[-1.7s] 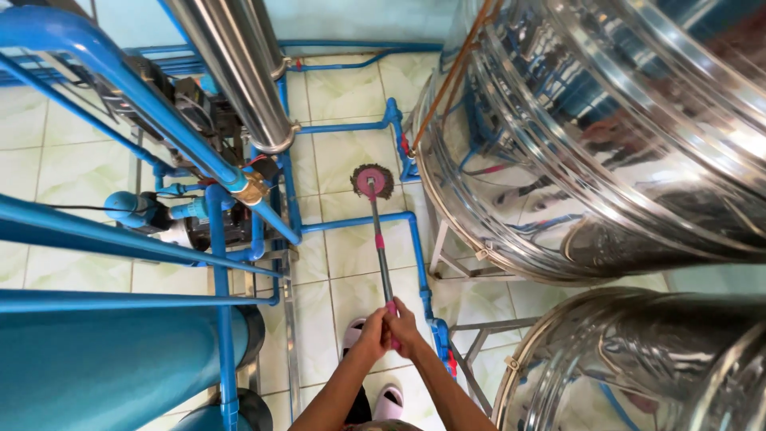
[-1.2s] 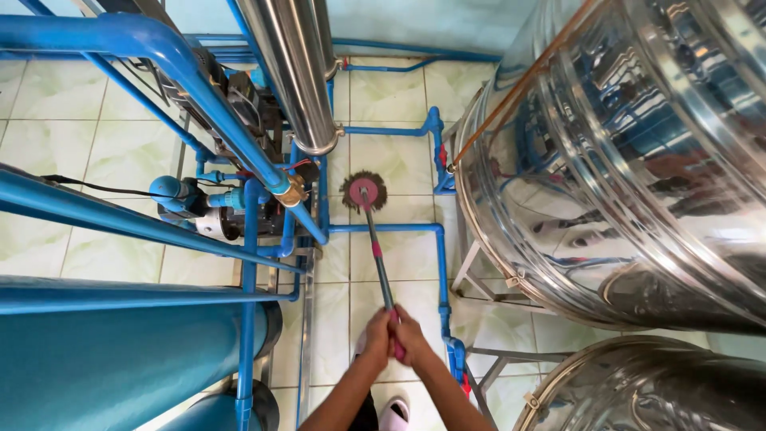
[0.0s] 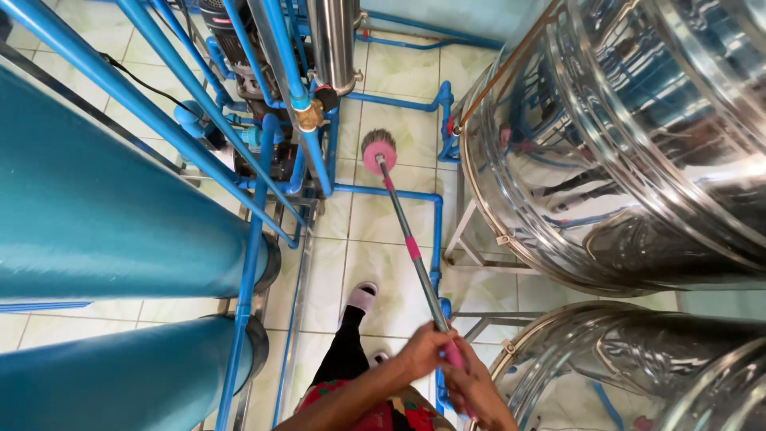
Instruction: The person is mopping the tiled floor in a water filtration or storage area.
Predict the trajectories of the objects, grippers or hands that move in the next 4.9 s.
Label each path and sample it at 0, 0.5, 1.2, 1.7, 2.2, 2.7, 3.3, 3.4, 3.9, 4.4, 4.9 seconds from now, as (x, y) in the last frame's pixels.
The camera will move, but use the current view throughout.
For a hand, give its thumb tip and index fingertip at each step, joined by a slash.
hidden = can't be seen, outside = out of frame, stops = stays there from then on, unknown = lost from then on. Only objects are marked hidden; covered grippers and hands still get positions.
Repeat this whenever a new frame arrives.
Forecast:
pink spin mop: (412, 247) (388, 315) (342, 234) (346, 269) (348, 222) (351, 208) (372, 213) (379, 196) (365, 273) (400, 229) (332, 266)
left hand: (452, 333)/(451, 327) (430, 374)/(433, 378) (349, 292)/(353, 295) (328, 350)/(335, 342) (342, 285)/(343, 282) (341, 270)/(338, 264) (359, 268)/(362, 262) (366, 243)/(370, 245) (342, 339)/(341, 328) (378, 280)/(380, 276) (328, 343)/(322, 330)
right hand: (444, 368)/(447, 340) (431, 399)/(427, 378) (351, 294)/(347, 295) (333, 331)/(330, 339) (347, 275)/(344, 275) (343, 264)/(343, 263) (363, 261)/(359, 260) (371, 242)/(367, 243) (346, 320)/(341, 319) (385, 271)/(380, 272) (328, 318)/(328, 322)

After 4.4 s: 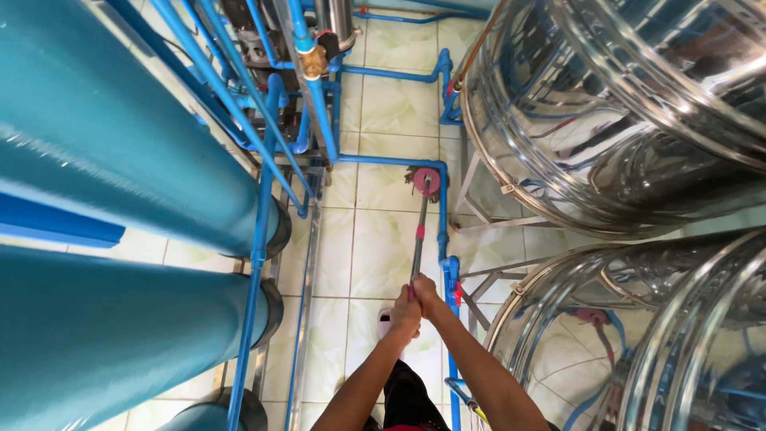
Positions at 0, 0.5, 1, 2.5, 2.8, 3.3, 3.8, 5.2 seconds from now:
pink spin mop: (420, 232) (355, 285) (351, 248) (359, 231) (358, 282) (350, 264) (341, 260) (336, 273)
left hand: (411, 295)/(410, 288) (370, 371)/(360, 357) (364, 323)/(359, 312) (380, 293)/(372, 284) (380, 367)/(373, 351) (375, 332)/(374, 322) (381, 320)/(381, 314) (345, 356)/(343, 343)
right hand: (412, 279)/(407, 280) (362, 341)/(363, 343) (361, 301)/(363, 287) (376, 268)/(374, 267) (374, 332)/(373, 324) (370, 305)/(371, 305) (372, 301)/(369, 295) (342, 331)/(343, 342)

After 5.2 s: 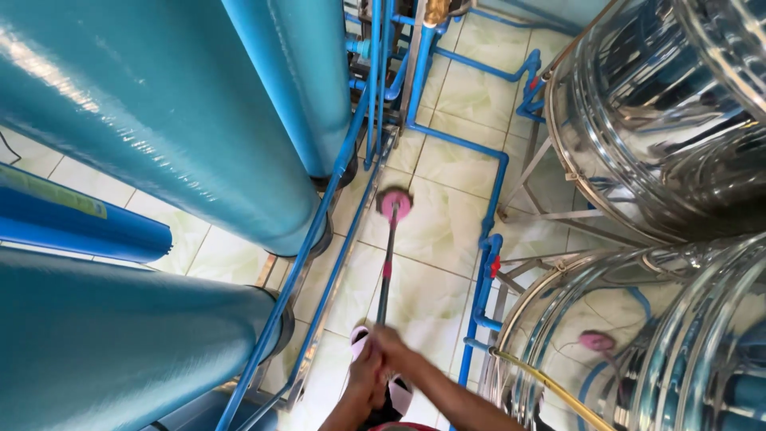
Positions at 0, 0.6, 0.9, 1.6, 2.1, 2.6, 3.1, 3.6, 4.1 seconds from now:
pink spin mop: (387, 271) (426, 246) (425, 292) (444, 259) (468, 255) (444, 298) (458, 244) (419, 248) (402, 269)
left hand: (376, 350)/(375, 338) (417, 314)/(420, 312) (402, 370)/(398, 347) (433, 326)/(428, 311) (447, 306)/(449, 300) (440, 376)/(432, 354) (433, 311)/(436, 299) (405, 315)/(405, 306) (407, 350)/(402, 337)
right hand: (374, 327)/(372, 338) (411, 293)/(405, 308) (398, 348)/(394, 359) (423, 308)/(417, 320) (442, 294)/(437, 304) (426, 350)/(420, 361) (431, 291)/(424, 306) (400, 296)/(396, 308) (397, 322)/(397, 333)

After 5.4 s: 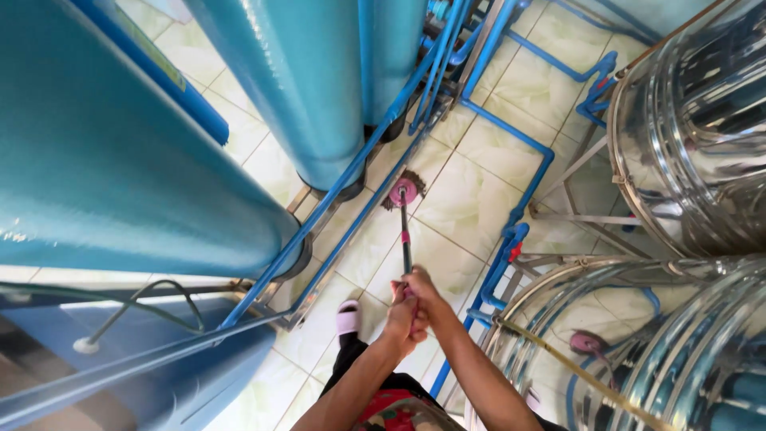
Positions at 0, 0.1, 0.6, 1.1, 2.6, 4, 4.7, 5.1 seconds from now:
pink spin mop: (406, 237) (408, 230) (406, 274) (363, 325) (421, 271) (470, 358) (513, 340) (515, 302)
left hand: (416, 300)/(416, 300) (424, 294)/(424, 297) (388, 347)/(390, 335) (345, 407)/(344, 387) (382, 339)/(381, 315) outside/(372, 404) (429, 382)/(434, 357) (480, 331)/(476, 329)
right hand: (402, 278)/(403, 277) (409, 274)/(411, 271) (388, 319)/(391, 316) (341, 374)/(338, 381) (385, 307)/(382, 312) (423, 370)/(415, 375) (464, 342)/(459, 343) (474, 313)/(468, 313)

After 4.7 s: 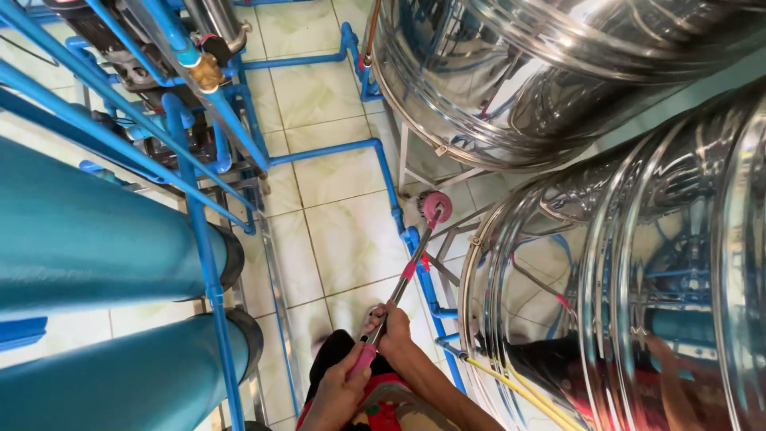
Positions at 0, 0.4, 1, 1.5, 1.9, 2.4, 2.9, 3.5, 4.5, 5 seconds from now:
pink spin mop: (409, 271) (399, 235) (441, 197) (436, 232) (449, 246) (455, 240) (408, 279) (325, 271) (371, 296) (360, 287)
left hand: (368, 373)/(362, 348) (381, 291)/(383, 288) (415, 232)/(418, 242) (424, 299)/(420, 289) (431, 315)/(425, 301) (436, 293)/(431, 282) (350, 382)/(355, 361) (332, 359)/(328, 344) (421, 368)/(408, 357) (389, 369)/(387, 360)
right hand: (388, 302)/(383, 309) (386, 267)/(380, 273) (422, 229)/(423, 230) (426, 280)/(427, 274) (433, 292)/(434, 291) (438, 276)/(438, 281) (391, 305)/(385, 314) (330, 317)/(327, 324) (401, 334)/(403, 339) (381, 337)/(378, 333)

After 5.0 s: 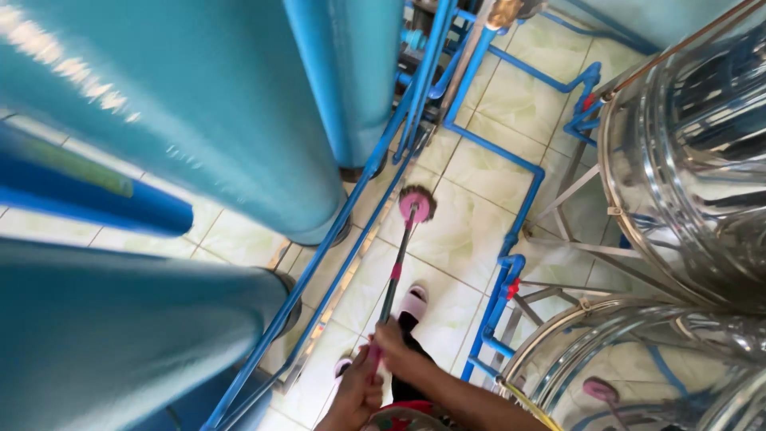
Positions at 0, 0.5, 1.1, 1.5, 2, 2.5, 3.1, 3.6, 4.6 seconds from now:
pink spin mop: (396, 272) (418, 222) (431, 303) (500, 227) (451, 297) (471, 282) (467, 376) outside outside
left hand: (373, 353)/(374, 346) (424, 291)/(414, 279) (429, 401)/(417, 373) (502, 287)/(493, 271) (407, 371)/(412, 342) (433, 343)/(431, 323) outside outside outside
right hand: (378, 325)/(377, 320) (418, 268)/(416, 267) (415, 356)/(414, 360) (488, 269)/(489, 263) (414, 339)/(411, 341) (434, 320)/(435, 321) (419, 416)/(421, 418) outside outside

